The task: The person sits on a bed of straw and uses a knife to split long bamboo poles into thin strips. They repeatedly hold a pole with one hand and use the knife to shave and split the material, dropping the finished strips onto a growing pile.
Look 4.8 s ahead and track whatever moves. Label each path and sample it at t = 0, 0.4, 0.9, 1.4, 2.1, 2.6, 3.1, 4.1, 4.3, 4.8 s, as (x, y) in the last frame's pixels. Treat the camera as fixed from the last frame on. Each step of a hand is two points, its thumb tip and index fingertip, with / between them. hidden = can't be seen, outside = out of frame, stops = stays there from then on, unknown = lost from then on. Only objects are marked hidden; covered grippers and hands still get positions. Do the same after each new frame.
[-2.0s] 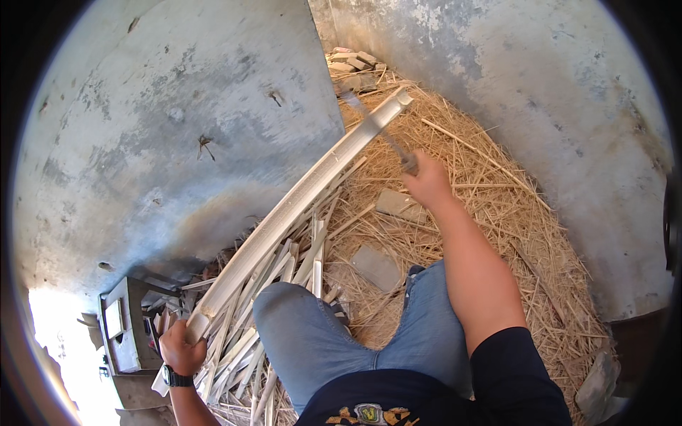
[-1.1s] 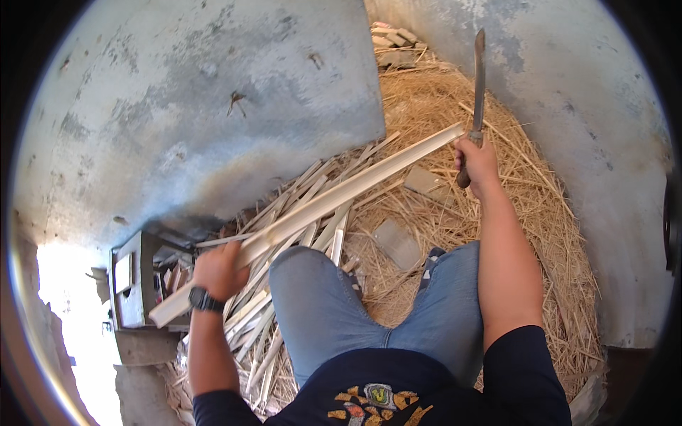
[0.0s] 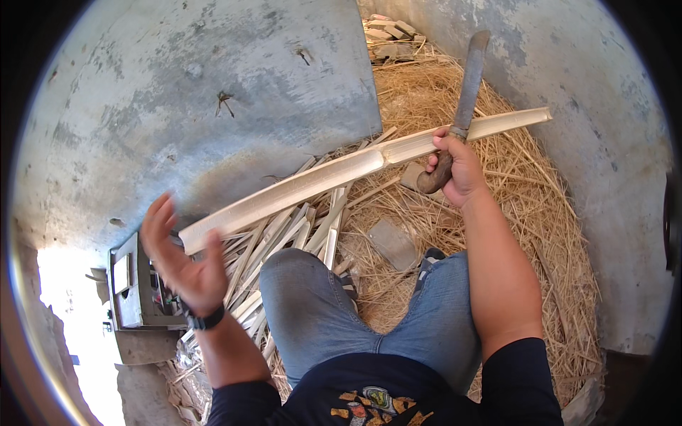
long split bamboo slat: (368, 161) (331, 144) (271, 149) (230, 156) (244, 171) (236, 176) (243, 176) (224, 185) (215, 186) (218, 187)
machete with wooden handle: (465, 112) (459, 110) (425, 125) (420, 119) (278, 176) (268, 178) (332, 190) (328, 182) (281, 182) (276, 181)
left hand: (213, 228)/(165, 201) (123, 250)/(152, 210) (49, 196)/(70, 175) (44, 151)/(89, 97) (51, 198)/(68, 201) (66, 196)/(72, 206) (69, 200)/(76, 211) (83, 211)/(93, 222) (81, 219)/(93, 226) (81, 224)/(93, 232)
right hand: (435, 138)/(436, 135) (429, 133)/(431, 130) (407, 153)/(397, 149) (412, 161)/(421, 152) (297, 208)/(301, 195) (305, 214)/(310, 205) (325, 214)/(328, 207) (334, 217)/(341, 209) (306, 219)/(313, 207) (298, 215)/(304, 200)

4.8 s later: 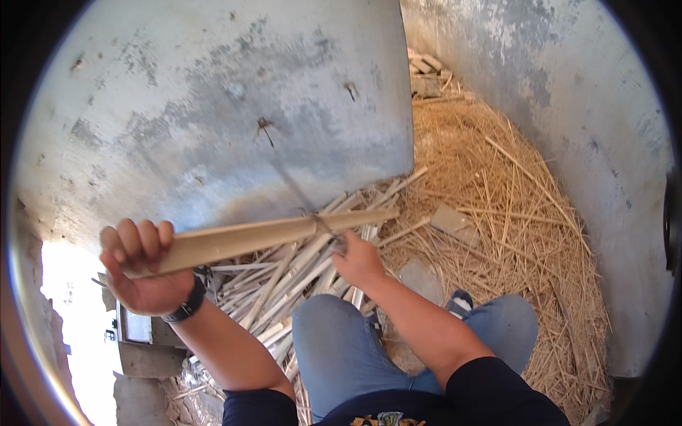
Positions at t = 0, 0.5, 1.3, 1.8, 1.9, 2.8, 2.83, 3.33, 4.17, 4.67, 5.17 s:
long split bamboo slat: (279, 231) (283, 224) (273, 223) (275, 227) (276, 230) (275, 237) (274, 236) (280, 234) (277, 236) (273, 240) (242, 243)
machete with wooden handle: (317, 217) (332, 224) (297, 229) (333, 222) (336, 221) (357, 226) (356, 225) (369, 224) (335, 233) (370, 227) (397, 155)
left hand: (105, 252)/(120, 264) (96, 241)/(112, 252) (112, 226)/(123, 237) (108, 233)/(120, 243) (107, 237)/(119, 246) (114, 253)/(126, 268) (113, 255)/(126, 270) (109, 257)/(122, 271) (110, 263)/(120, 275) (98, 279)/(110, 294) unknown
right hand: (338, 255)/(344, 240) (351, 262)/(358, 252) (331, 259)/(336, 248) (349, 252)/(353, 244) (354, 254)/(359, 247) (375, 259)/(378, 252) (375, 259)/(379, 251) (374, 256)/(382, 250) (353, 271)/(359, 261) (378, 264)/(386, 258) (431, 202)/(436, 187)

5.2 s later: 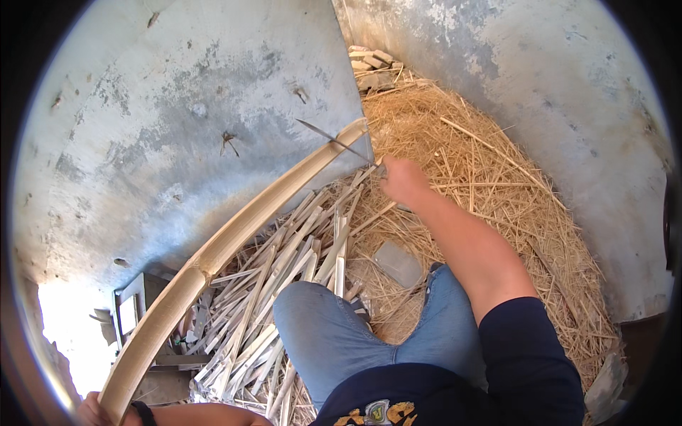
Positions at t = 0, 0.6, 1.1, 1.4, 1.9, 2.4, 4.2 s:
long split bamboo slat: (222, 247) (248, 257) (283, 216) (286, 201) (260, 214) (258, 215) (262, 200)
machete with wooden handle: (346, 147) (425, 121) (334, 167) (325, 184) (349, 218) (351, 221) (334, 217)
right hand: (385, 183)/(388, 169) (432, 166)/(436, 160) (376, 211)/(374, 189) (353, 225)/(357, 210) (354, 248)/(360, 239) (355, 252)/(361, 246) (338, 250)/(343, 241)

